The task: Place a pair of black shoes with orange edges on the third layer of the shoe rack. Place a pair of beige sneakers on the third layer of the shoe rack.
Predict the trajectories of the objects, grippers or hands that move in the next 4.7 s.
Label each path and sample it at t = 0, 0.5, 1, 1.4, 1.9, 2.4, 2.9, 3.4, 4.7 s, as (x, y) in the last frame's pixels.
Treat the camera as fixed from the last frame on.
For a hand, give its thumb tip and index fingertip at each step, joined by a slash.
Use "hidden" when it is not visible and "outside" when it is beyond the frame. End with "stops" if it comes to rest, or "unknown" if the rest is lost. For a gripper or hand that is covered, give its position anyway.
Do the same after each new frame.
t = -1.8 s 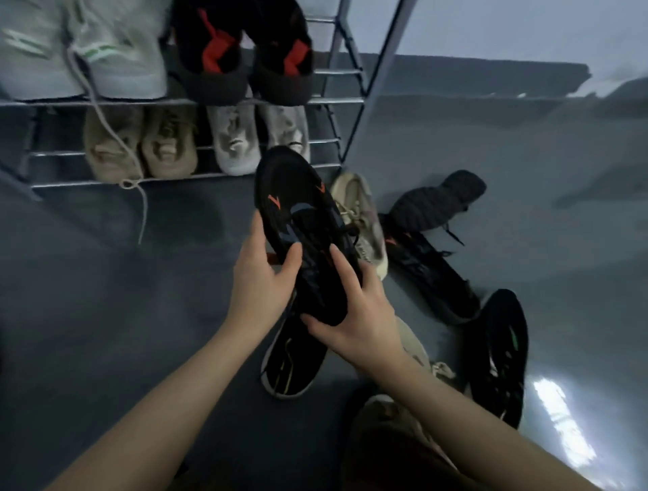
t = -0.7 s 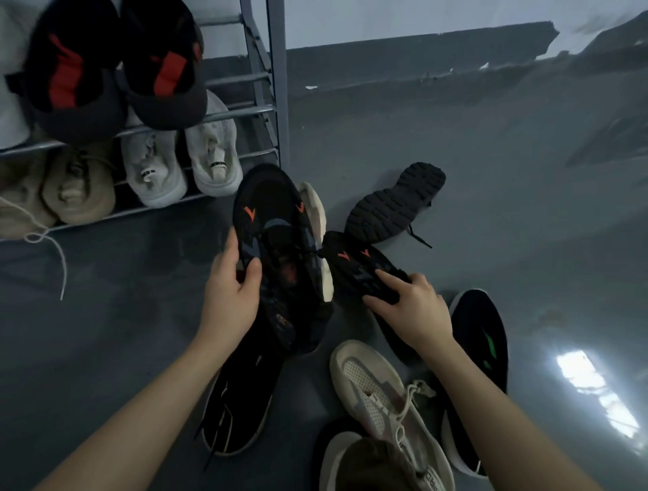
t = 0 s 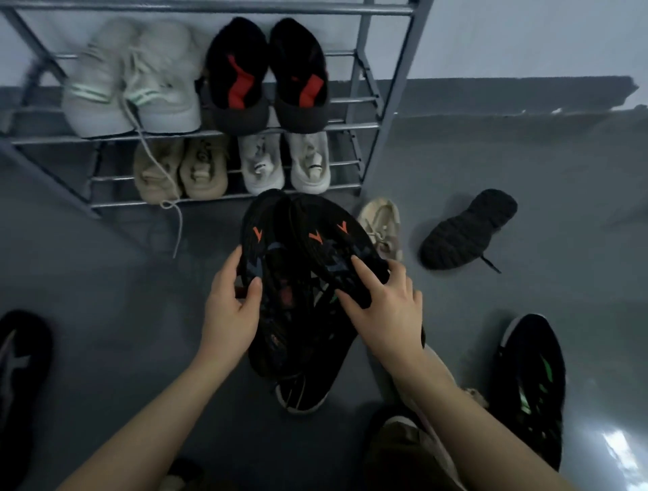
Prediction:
black shoe with orange marks: (275, 278) (204, 288) (192, 286) (170, 283) (34, 233) outside outside outside outside
black shoe with orange marks: (344, 255) (251, 258) (253, 263) (243, 260) (170, 207) outside outside outside outside
left hand: (257, 277)/(244, 241) (207, 290)/(176, 270) (249, 330)/(198, 283) (219, 321)/(182, 283) (159, 303)/(91, 247) outside outside outside (87, 36)/outside
right hand: (340, 291)/(357, 257) (255, 277)/(275, 251) (265, 327)/(274, 269) (256, 318)/(261, 272) (208, 299)/(221, 227) (99, 93)/(131, 1) outside outside (170, 14)/outside

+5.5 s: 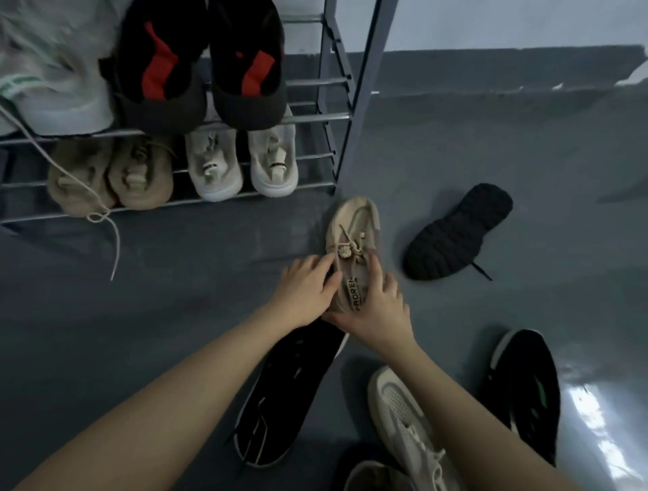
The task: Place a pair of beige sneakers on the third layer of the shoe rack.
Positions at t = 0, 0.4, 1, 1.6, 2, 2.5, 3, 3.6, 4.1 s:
beige sneaker: (352, 253) (335, 254) (279, 306) (326, 334) (249, 301) (137, 316) (166, 326) (158, 335) (36, 366)
beige sneaker: (410, 430) (410, 430) (410, 430) (404, 425) (345, 358) (243, 317) (251, 339) (259, 324) (199, 335)
left hand: (338, 270)/(333, 248) (329, 275)/(318, 242) (322, 356)/(274, 296) (339, 391)/(327, 320) (281, 365)/(254, 297) (190, 368)/(153, 315) (215, 376)/(174, 327) (209, 385)/(155, 325) (147, 431)/(43, 369)
right hand: (321, 312)/(371, 253) (303, 318)/(357, 262) (332, 359)/(341, 321) (373, 411)/(392, 355) (312, 323)/(331, 258) (206, 287)/(220, 229) (245, 354)/(260, 297) (278, 393)/(272, 325) (225, 416)/(224, 342)

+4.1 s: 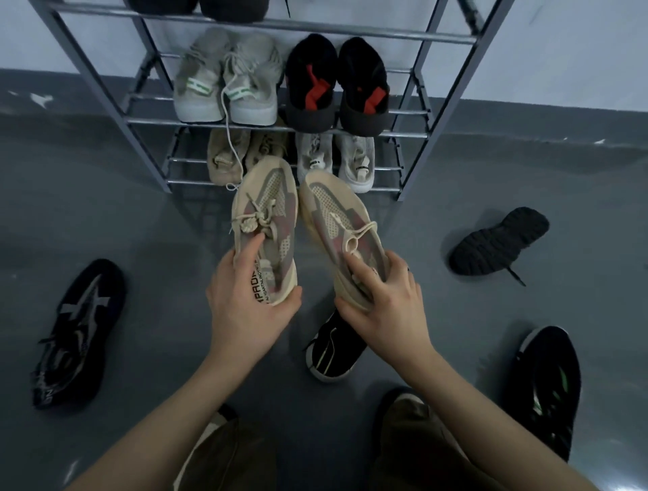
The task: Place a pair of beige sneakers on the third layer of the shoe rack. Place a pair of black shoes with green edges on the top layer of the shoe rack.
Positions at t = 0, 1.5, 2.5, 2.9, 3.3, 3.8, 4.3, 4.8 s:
beige sneaker: (265, 229) outside outside outside stops
beige sneaker: (342, 235) outside outside outside stops
black shoe with green marks: (337, 344) (337, 344) (337, 344) (337, 344) (337, 344) (364, 315) (364, 306) (407, 270)
left hand: (299, 289)/(261, 235) (351, 24)/outside (342, 19)/outside (330, 5)/outside (349, 154)/(342, 123) (379, 326)/(359, 277) (369, 331)/(358, 275) (418, 292)/(408, 244)
right hand: (340, 297)/(347, 251) (368, 4)/outside outside outside (400, 142)/(405, 117) (386, 301)/(394, 276) (387, 295)/(389, 275) (475, 275)/(492, 260)

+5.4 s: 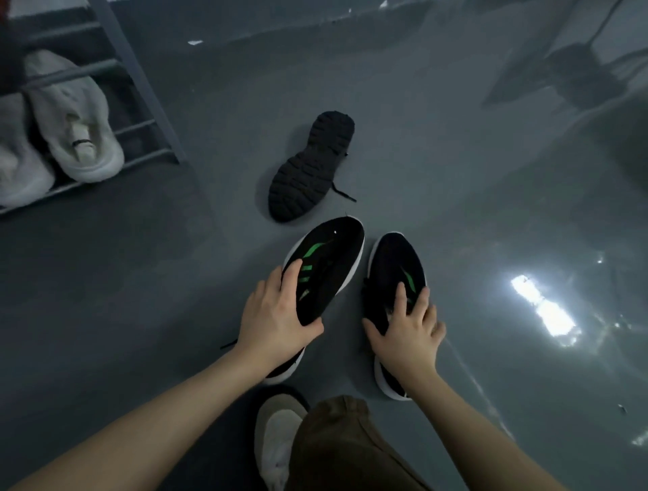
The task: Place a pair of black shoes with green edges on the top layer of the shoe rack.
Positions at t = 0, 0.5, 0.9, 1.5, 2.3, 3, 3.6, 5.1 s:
black shoe with green marks: (312, 283) (252, 289) (65, 348) outside outside hidden hidden hidden
black shoe with green marks: (397, 304) (337, 292) (154, 305) (69, 332) (62, 346) hidden hidden hidden
left hand: (323, 317)/(298, 257) (266, 315)/(233, 259) (108, 357)/(54, 320) (91, 422)/outside (8, 451)/outside unknown
right hand: (365, 318)/(403, 283) (321, 296)/(328, 266) (161, 311)/(160, 280) (100, 367)/(112, 312) (102, 396)/(103, 347) unknown

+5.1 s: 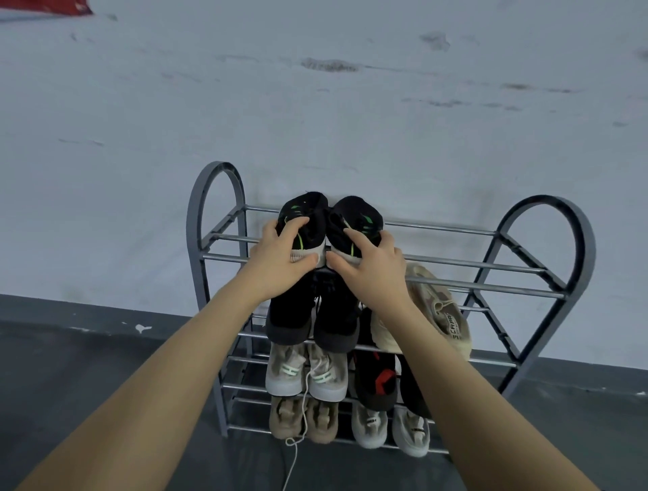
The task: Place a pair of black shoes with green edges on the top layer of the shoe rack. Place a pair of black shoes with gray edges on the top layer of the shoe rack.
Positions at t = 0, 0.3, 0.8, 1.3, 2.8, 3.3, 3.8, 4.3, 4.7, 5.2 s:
left hand: (316, 255)/(307, 218) (311, 273)/(299, 240) (469, 453)/(460, 418) outside outside/(379, 472) outside outside outside outside outside
right hand: (327, 250)/(346, 225) (362, 283)/(373, 255) (519, 471)/(519, 442) outside outside outside outside outside outside outside

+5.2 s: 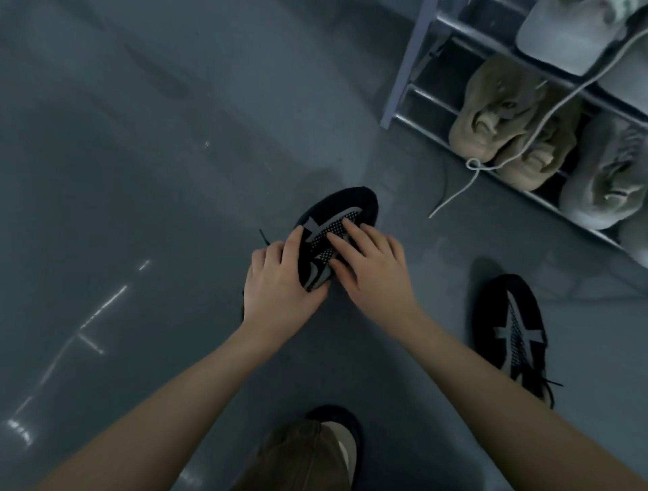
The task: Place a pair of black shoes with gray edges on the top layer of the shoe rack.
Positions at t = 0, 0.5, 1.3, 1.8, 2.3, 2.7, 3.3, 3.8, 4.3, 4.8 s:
black shoe with gray stripes: (513, 339) (513, 339) (516, 348) (540, 343) outside hidden hidden hidden hidden hidden
black shoe with gray stripes: (312, 248) (434, 296) (449, 289) (455, 299) (566, 284) hidden hidden hidden hidden hidden
left hand: (329, 279)/(296, 227) (464, 329)/(446, 275) (465, 364)/(462, 301) (469, 390)/(480, 321) (624, 441)/(637, 351) unknown
right hand: (335, 259)/(336, 238) (482, 317)/(482, 291) (492, 411)/(531, 365) (490, 395)/(541, 360) (644, 466)/outside unknown

